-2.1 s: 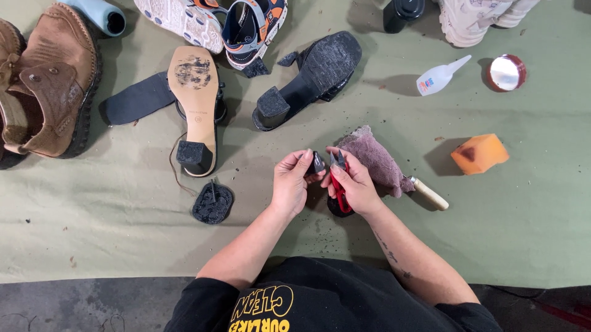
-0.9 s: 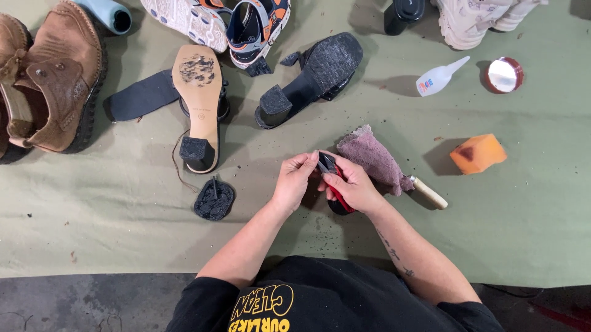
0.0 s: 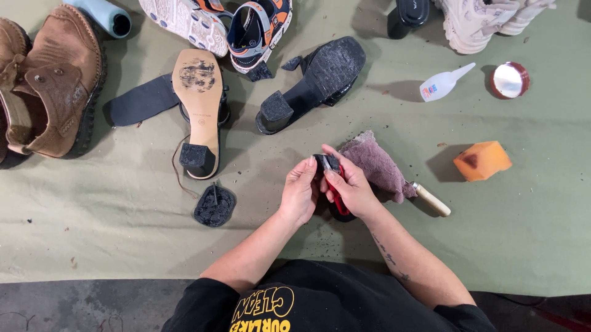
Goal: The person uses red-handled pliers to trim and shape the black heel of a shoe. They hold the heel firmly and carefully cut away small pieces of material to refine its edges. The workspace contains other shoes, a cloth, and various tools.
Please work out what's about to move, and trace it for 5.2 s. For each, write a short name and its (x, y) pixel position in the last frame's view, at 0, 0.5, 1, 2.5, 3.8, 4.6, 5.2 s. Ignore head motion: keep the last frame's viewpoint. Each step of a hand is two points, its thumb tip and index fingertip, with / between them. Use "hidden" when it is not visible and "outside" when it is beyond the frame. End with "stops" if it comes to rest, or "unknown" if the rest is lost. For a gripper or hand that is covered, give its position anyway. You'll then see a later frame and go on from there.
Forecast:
small black heel tip: (323, 163) (320, 164) (322, 164) (315, 160) (296, 154) (301, 152) (302, 156)
left hand: (314, 159)/(325, 163) (315, 158)/(326, 157) (312, 157)/(321, 162) (305, 153)/(317, 153) (298, 152)/(303, 148) (308, 155)/(309, 153) (306, 154)/(312, 158)
right hand: (327, 171)/(324, 147) (321, 169)/(317, 151) (325, 164)/(321, 154) (323, 165)/(317, 155) (320, 171)/(315, 150) (319, 173)/(316, 148) (314, 174)/(309, 152)

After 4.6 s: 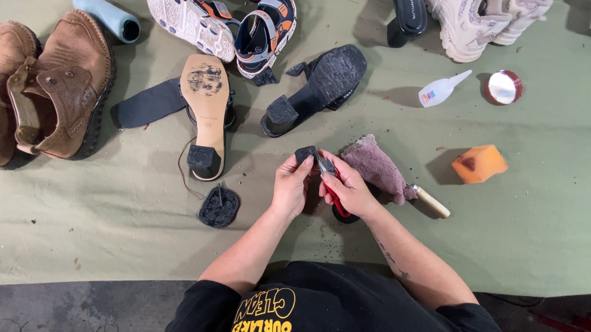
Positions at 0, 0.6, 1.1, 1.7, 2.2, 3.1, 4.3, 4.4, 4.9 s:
red-handled snips: (333, 185) (331, 188) (332, 191) (342, 184) (337, 186) (349, 195) stops
small black heel tip: (306, 155) (306, 159) (304, 160) (316, 175) (307, 156) (300, 154) (328, 178) (331, 176) (366, 173)
purple cloth: (379, 167) (379, 167) (379, 167) (379, 167) (379, 167) (389, 152) (385, 130) stops
left hand: (312, 158)/(313, 156) (311, 156)/(316, 160) (313, 154)/(314, 163) (320, 168)/(317, 173) (314, 160)/(313, 158) (298, 151)/(304, 158) (326, 173)/(333, 163) (324, 178)/(334, 165) (296, 118)/(294, 98)
right hand: (324, 175)/(320, 151) (319, 176)/(313, 155) (318, 180)/(310, 161) (341, 163)/(333, 153) (329, 169)/(324, 154) (400, 168)/(409, 162) (333, 188)/(336, 165) (332, 182)/(331, 170) (367, 176)/(369, 161)

